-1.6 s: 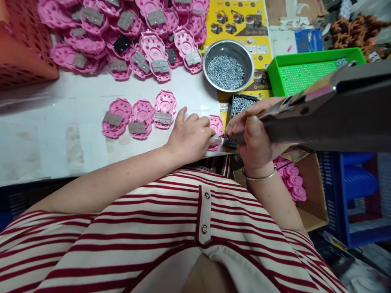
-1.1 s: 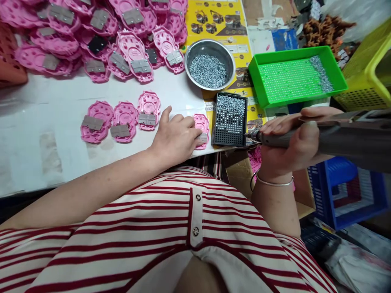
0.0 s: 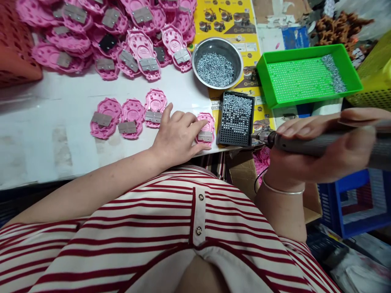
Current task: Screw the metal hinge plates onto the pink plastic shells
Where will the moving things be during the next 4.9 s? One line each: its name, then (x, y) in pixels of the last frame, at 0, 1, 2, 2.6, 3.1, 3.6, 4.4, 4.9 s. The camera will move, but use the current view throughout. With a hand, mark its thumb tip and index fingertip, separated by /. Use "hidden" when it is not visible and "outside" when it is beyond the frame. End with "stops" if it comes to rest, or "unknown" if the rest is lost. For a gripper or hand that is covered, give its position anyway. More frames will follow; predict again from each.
grey electric screwdriver: (336, 145) (292, 131) (299, 150) (294, 149) (295, 147) (292, 131) (285, 141) (286, 139)
left hand: (208, 143)/(205, 124) (205, 145)/(205, 131) (216, 144)/(215, 144) (214, 143)/(212, 142) (209, 141)/(209, 142) (208, 143)/(205, 145) (210, 141)/(209, 142) (209, 141)/(207, 142)
right hand: (355, 129)/(348, 120) (246, 127)/(244, 110) (315, 140)/(294, 124) (310, 137)/(299, 121) (307, 132)/(297, 117) (257, 119)/(250, 113) (281, 132)/(266, 114) (266, 127)/(257, 119)

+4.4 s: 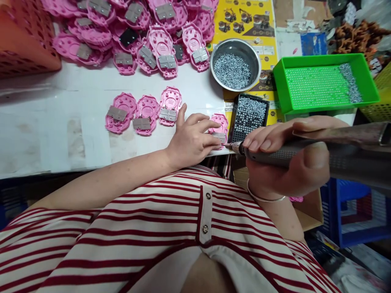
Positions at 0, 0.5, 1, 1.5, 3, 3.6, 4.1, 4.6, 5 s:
grey electric screwdriver: (318, 155) (317, 152) (313, 150) (311, 138) (326, 158) (317, 141) (310, 136) (318, 132) (369, 158)
left hand: (221, 143)/(220, 145) (219, 143)/(217, 144) (218, 141)/(216, 143) (217, 143)/(216, 143) (217, 143)/(217, 145) (218, 147)/(218, 133) (217, 145)/(217, 133) (217, 143)/(217, 133) (216, 147)/(213, 135)
right hand: (313, 145)/(298, 125) (294, 138)/(284, 128) (304, 141)/(298, 124) (271, 131)/(269, 116) (327, 139)/(318, 127) (275, 132)/(265, 122) (258, 136)/(262, 116) (242, 131)/(242, 114) (355, 139)/(347, 128)

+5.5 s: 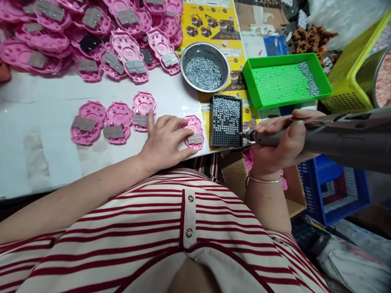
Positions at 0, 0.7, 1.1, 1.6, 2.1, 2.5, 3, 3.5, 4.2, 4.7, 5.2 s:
grey electric screwdriver: (327, 137) (322, 132) (269, 132) (245, 113) (249, 108) (249, 123) (254, 141) (246, 137) (288, 164) (271, 157) (268, 160)
pink plastic shell with hinge plate: (194, 133) (194, 132) (195, 130) (197, 129) (197, 129) (197, 129) (195, 128) (195, 127) (181, 100) (130, 25) (130, 25)
pink plastic shell with hinge plate: (143, 112) (143, 112) (143, 112) (143, 112) (143, 112) (143, 112) (143, 112) (143, 112) (143, 112) (143, 112) (153, 113)
pink plastic shell with hinge plate: (117, 123) (117, 123) (117, 123) (117, 123) (117, 123) (117, 123) (117, 123) (117, 123) (117, 123) (124, 112) (133, 120)
left hand: (196, 147)/(193, 135) (196, 147)/(193, 135) (198, 146)/(194, 130) (200, 144)/(197, 132) (199, 143)/(199, 130) (201, 145)/(199, 125) (200, 143)/(195, 142) (198, 141)/(192, 142) (188, 115)/(184, 85) (142, 129)/(140, 101) (154, 134)/(154, 111)
right hand: (297, 122)/(295, 115) (295, 117)/(292, 110) (252, 122)/(245, 113) (211, 106)/(208, 98) (200, 106)/(202, 105) (248, 108)/(232, 99) (264, 121)/(249, 110) (242, 130)/(232, 109) (300, 161)/(279, 156) (284, 152)/(270, 147) (292, 155)/(285, 136)

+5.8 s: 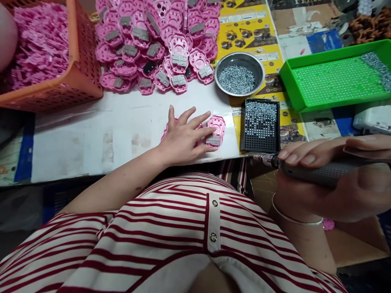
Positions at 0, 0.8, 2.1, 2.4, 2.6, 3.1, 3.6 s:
grey electric screwdriver: (336, 173) (329, 152) (324, 126) (326, 123) (329, 118) (334, 110) (386, 141)
pink plastic shell with hinge plate: (214, 132) (225, 137) stops
left hand: (214, 149)/(215, 132) (223, 143)/(225, 142) (227, 142)/(226, 140) (227, 143)/(227, 141) (225, 142)/(225, 141) (226, 142)/(224, 141) (225, 151)/(226, 141)
right hand: (357, 165)/(310, 169) (327, 126)/(311, 125) (287, 121)/(287, 100) unknown

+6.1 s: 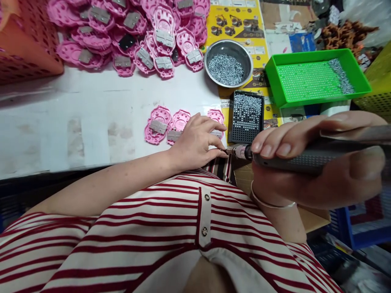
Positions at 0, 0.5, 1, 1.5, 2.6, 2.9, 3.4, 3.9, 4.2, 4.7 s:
grey electric screwdriver: hidden (311, 135) (305, 120) (318, 117) (350, 122) (323, 134) (331, 130) (339, 126) (344, 123) (351, 119)
left hand: (226, 152)/(225, 146) (214, 140)/(215, 130) (215, 138)/(214, 132) (213, 138)/(215, 132) (213, 142)/(212, 134) (214, 140)/(212, 129) (215, 137)/(215, 130) (213, 135)/(214, 128) (217, 138)/(214, 129) (219, 141)/(212, 131)

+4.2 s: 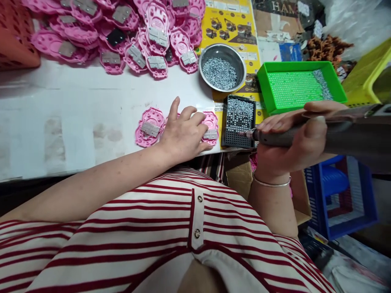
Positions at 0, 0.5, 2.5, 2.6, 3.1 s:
grey electric screwdriver: (327, 135) (332, 130) (300, 120) (303, 134) (302, 152)
pink plastic shell with hinge plate: (210, 129) (210, 130) (210, 135) (209, 133) (179, 46)
left hand: (210, 140)/(207, 132) (212, 143)/(205, 133) (211, 148)/(210, 135) (211, 145)/(208, 134) (179, 118)/(179, 105)
right hand: (310, 120)/(308, 107) (298, 117)/(295, 108) (249, 122)/(250, 105) (271, 125)/(270, 108) (317, 145)/(309, 129)

